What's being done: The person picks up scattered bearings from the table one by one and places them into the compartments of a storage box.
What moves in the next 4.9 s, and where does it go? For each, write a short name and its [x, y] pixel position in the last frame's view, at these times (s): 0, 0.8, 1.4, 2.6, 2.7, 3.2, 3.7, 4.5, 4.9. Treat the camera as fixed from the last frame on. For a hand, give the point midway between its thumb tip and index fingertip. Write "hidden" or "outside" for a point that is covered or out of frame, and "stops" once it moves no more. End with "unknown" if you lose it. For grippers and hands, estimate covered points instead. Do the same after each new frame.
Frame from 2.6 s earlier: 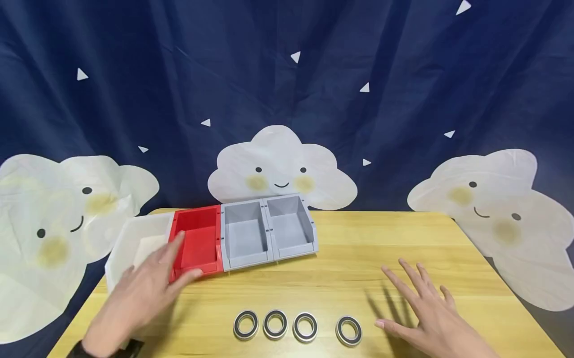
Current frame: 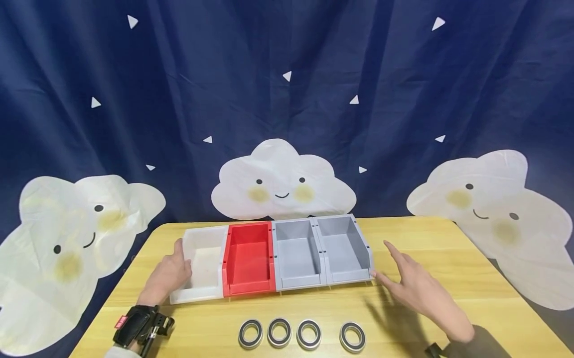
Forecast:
white, red and gray storage box: [273, 258] [290, 260] [293, 261] stops
black and silver bearing: [352, 337] [352, 337] [352, 337] [352, 337] [352, 337] [352, 337] [351, 334] [359, 296] [368, 256]
left hand: [181, 251] [200, 248] stops
right hand: [380, 259] [380, 249] [385, 253] [382, 242] [380, 243] [336, 317] [341, 342] [348, 297] [357, 256]

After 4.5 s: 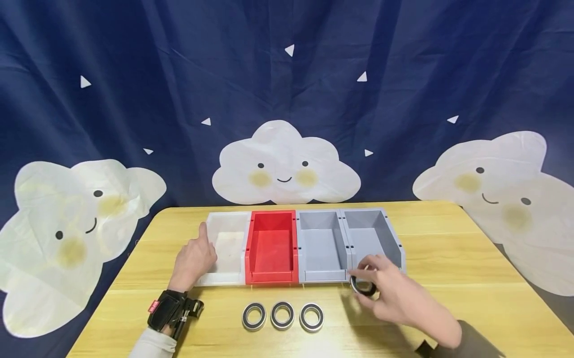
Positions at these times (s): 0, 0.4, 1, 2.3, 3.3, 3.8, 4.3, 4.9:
black and silver bearing: [363, 283] [373, 244] [368, 225] [361, 237] stops
right hand: [352, 286] [362, 244] [359, 228] [360, 243] [332, 231] [297, 283] [295, 311] [300, 325]

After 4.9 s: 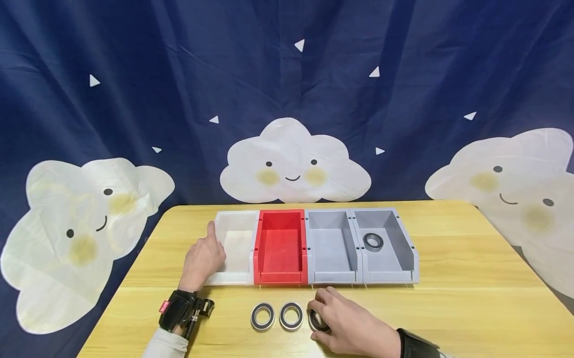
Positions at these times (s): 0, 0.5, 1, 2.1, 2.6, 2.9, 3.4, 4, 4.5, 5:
black and silver bearing: [319, 318] [319, 319] [319, 318] [331, 289] [332, 261] [329, 247] [330, 232] [328, 226] [325, 226] [322, 234]
right hand: [310, 327] [312, 328] [312, 326] [322, 290] [323, 262] [319, 248] [321, 233] [320, 228] [320, 233] [320, 241]

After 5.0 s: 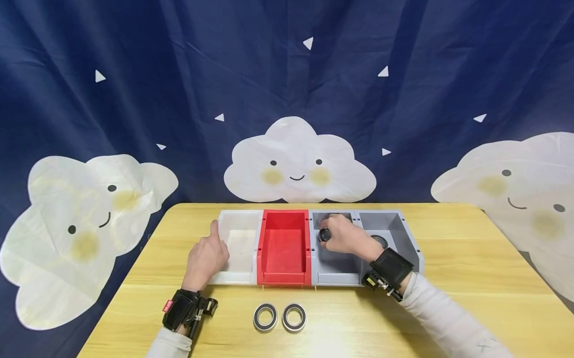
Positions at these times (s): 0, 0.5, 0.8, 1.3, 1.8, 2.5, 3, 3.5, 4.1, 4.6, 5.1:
left hand: [216, 231] [215, 231] [216, 231] [215, 232] [216, 233] [215, 233] [216, 233] [216, 236] [273, 268] [309, 326] [304, 329]
right hand: [324, 242] [325, 247] [324, 248] [338, 225] [369, 218] [406, 226] [403, 229] stops

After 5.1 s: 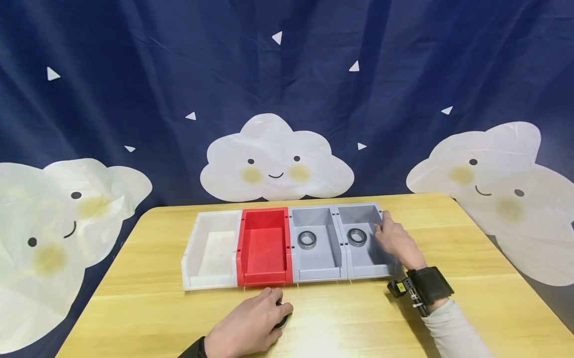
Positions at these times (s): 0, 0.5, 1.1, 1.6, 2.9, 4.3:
black and silver bearing: [277, 316] [280, 318] [283, 315] [282, 306] [267, 238] [271, 224]
left hand: [285, 327] [285, 327] [285, 325] [288, 312] [275, 243] [278, 232]

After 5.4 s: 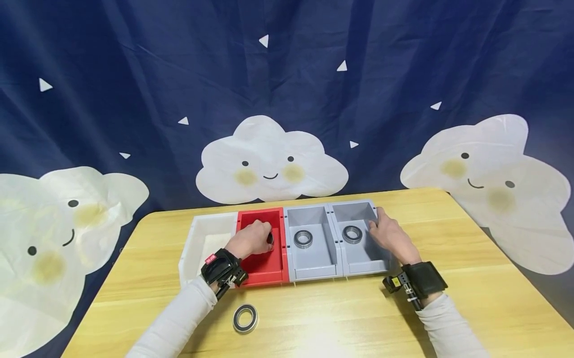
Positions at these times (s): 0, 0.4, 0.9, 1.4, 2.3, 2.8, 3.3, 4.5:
black and silver bearing: [245, 318] [245, 318] [245, 318] [245, 318] [245, 318] [246, 319] [247, 320] [239, 300]
left hand: [269, 247] [268, 247] [259, 242] [250, 259] [254, 316] [253, 327] [254, 329] [245, 306]

